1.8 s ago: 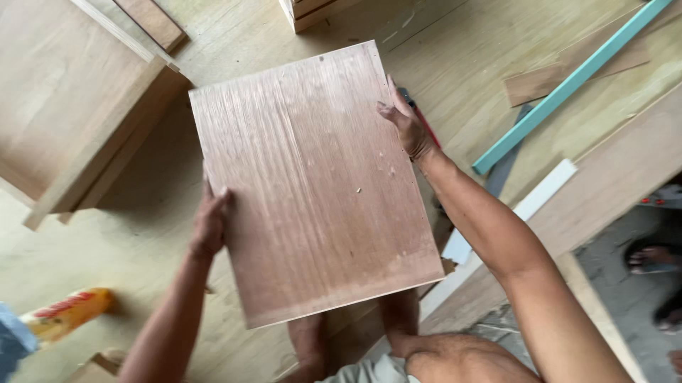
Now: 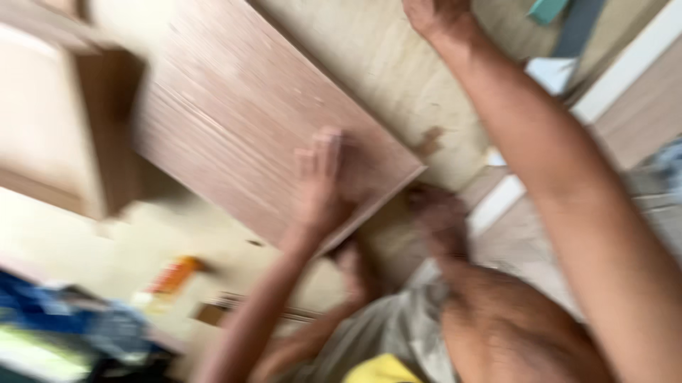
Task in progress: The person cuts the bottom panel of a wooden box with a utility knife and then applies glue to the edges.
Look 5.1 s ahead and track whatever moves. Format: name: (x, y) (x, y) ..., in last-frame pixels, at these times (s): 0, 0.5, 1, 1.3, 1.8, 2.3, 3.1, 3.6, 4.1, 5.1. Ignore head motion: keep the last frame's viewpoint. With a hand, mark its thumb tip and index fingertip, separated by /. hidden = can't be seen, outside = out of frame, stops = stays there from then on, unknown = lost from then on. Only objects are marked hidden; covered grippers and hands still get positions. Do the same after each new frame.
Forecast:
shallow wooden drawer box: (261, 122) (259, 140) stops
red utility knife: hidden (464, 164) (441, 169) (452, 179) (437, 164) (435, 163) (433, 165) (432, 168) (490, 160) outside
left hand: (353, 196)/(339, 147) (413, 195)/(402, 151) (413, 195)/(405, 151) (412, 196)/(404, 152) (407, 196)/(402, 152) (405, 195)/(402, 151) (407, 193)/(401, 150) (403, 186)/(402, 148) (399, 186)/(399, 149) (237, 35)/(198, 17)

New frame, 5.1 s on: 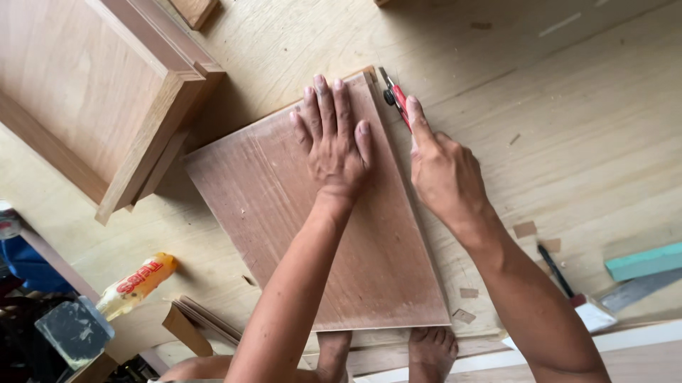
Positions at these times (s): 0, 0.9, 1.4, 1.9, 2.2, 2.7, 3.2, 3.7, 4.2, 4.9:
shallow wooden drawer box: (320, 213) (320, 213) (320, 213) (320, 213) (320, 213) (319, 231) (296, 295) outside outside outside
red utility knife: (399, 100) (350, 60) (351, 58) (348, 89) (369, 141) (534, 287) outside stops
left hand: (365, 129)/(338, 90) (365, 130)/(339, 91) (366, 132)/(340, 94) (366, 131)/(340, 92) (366, 131)/(340, 93) (386, 137)/(340, 100) (372, 216)/(309, 178) outside outside outside
right hand: (418, 156)/(407, 106) (411, 146)/(393, 94) (414, 150)/(399, 98) (414, 148)/(394, 99) (418, 171)/(405, 120) (502, 245)/(536, 220) (379, 347)/(394, 298) outside outside outside

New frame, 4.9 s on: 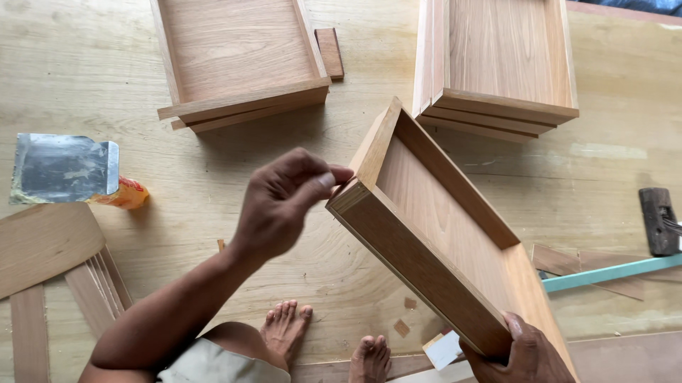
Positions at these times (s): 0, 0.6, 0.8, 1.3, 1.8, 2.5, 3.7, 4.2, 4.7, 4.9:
shallow wooden drawer box: (442, 245) (443, 241) (429, 242) (445, 247) (586, 205) (396, 225) (351, 198) (350, 207) (361, 199) (361, 199)
red utility knife: (552, 232) (552, 232) (552, 232) (552, 232) (552, 232) (552, 232) (552, 232) (553, 279) (554, 318) (504, 315)
left hand: (334, 185)/(335, 189) (331, 199)/(326, 146) (359, 196)/(354, 163) (336, 195)/(331, 145) (359, 191)/(346, 173) (380, 197)/(384, 126) (316, 221)/(273, 217) (385, 301)/(406, 275) (379, 332)/(396, 311) (389, 317)/(404, 302)
right hand: (470, 357)/(512, 315) (467, 349)/(517, 319) (464, 352)/(476, 324) (476, 353)/(520, 322) (573, 372)/(607, 379) (497, 380)/(534, 327) (395, 224)/(400, 232) unknown

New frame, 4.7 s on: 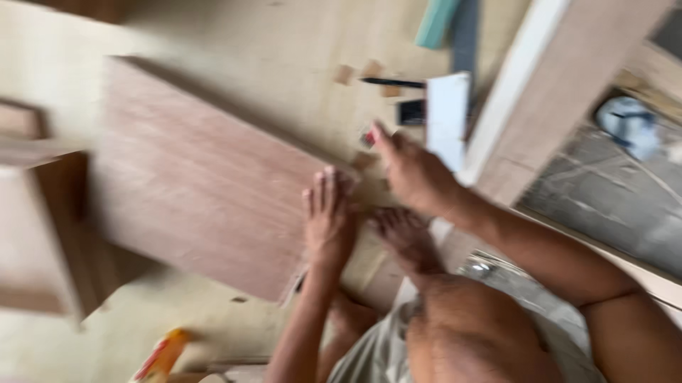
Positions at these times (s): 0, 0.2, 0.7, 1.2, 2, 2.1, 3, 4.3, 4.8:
red utility knife: (374, 138) (359, 162) (335, 154) (348, 166) (326, 162) (331, 162) (333, 170) (151, 30) outside
left hand: (356, 214)/(347, 185) (342, 207)/(337, 179) (337, 211)/(332, 173) (334, 208)/(331, 171) (333, 208)/(329, 172) (335, 208)/(329, 172) (338, 212)/(329, 172) (106, 74)/(68, 65) (122, 73)/(76, 62)
right hand: (385, 163)/(381, 148) (391, 196)/(389, 184) (381, 187)/(381, 182) (389, 195)/(393, 188) (373, 186)/(377, 180) (376, 186)/(380, 181) (377, 187)/(382, 183) (267, 87)/(241, 45) (137, 49)/(94, 20)

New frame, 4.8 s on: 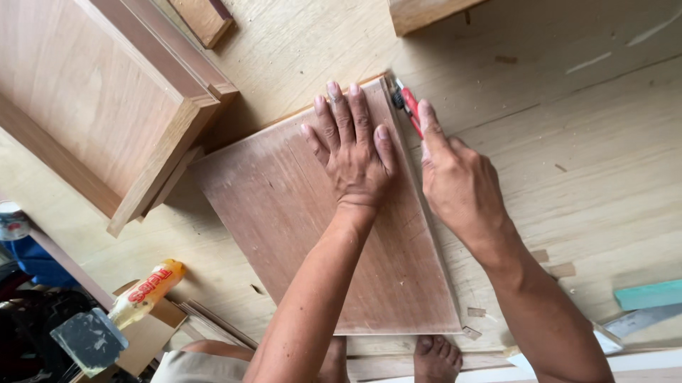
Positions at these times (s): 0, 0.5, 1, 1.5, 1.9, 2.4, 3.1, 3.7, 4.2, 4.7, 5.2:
shallow wooden drawer box: (330, 218) (330, 218) (330, 218) (330, 218) (330, 218) (339, 223) outside (407, 357) (392, 314) (419, 253) (377, 199)
red utility knife: (409, 105) (405, 101) (410, 104) (406, 113) (524, 158) (658, 232) stops
left hand: (383, 137)/(355, 96) (382, 134)/(355, 95) (384, 138)/(357, 99) (384, 137)/(355, 98) (402, 139)/(353, 98) (407, 153)/(367, 121) outside outside/(243, 381) (274, 376)/(270, 369) (284, 334)/(275, 304) (274, 295)/(261, 278)
right hand: (431, 158)/(424, 106) (430, 159)/(415, 106) (438, 167)/(425, 112) (435, 176)/(422, 117) (519, 218)/(545, 185) (405, 284)/(435, 237) outside outside outside (395, 362)/(397, 353) (473, 323)/(490, 319)

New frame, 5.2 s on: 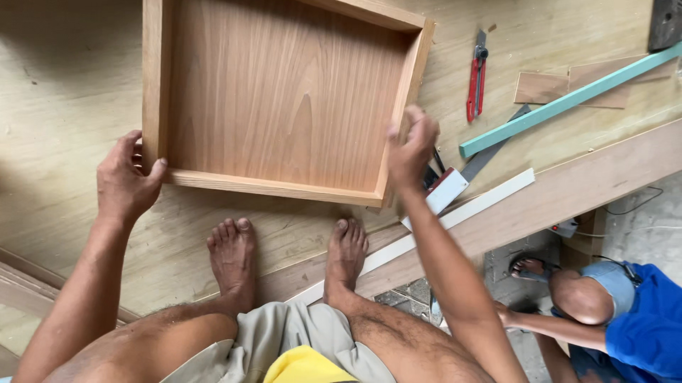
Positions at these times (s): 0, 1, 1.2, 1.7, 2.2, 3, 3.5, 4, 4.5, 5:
shallow wooden drawer box: (286, 94) (274, 121) (271, 129) (275, 125) (306, 86) (299, 93) (290, 97) (249, 116) (222, 82) (270, 99)
white sanding block with red sandpaper: (439, 197) (439, 197) (439, 197) (439, 197) (439, 197) (439, 197) (439, 197) (444, 199) (421, 190) outside
left hand: (164, 166)/(146, 141) (162, 166)/(150, 146) (159, 162)/(149, 146) (133, 165)/(125, 154) (163, 79)/(142, 61) (181, 91)/(152, 71) (177, 103)/(157, 84) (156, 126)/(122, 112) (126, 110)/(58, 81) outside
right hand: (391, 131)/(405, 118) (403, 165)/(409, 161) (384, 209)/(391, 199) (375, 199)/(392, 202) (387, 201)/(390, 197) (371, 185)/(390, 192) (377, 179)/(394, 176) (418, 180)/(439, 180) (412, 182)/(446, 180) outside

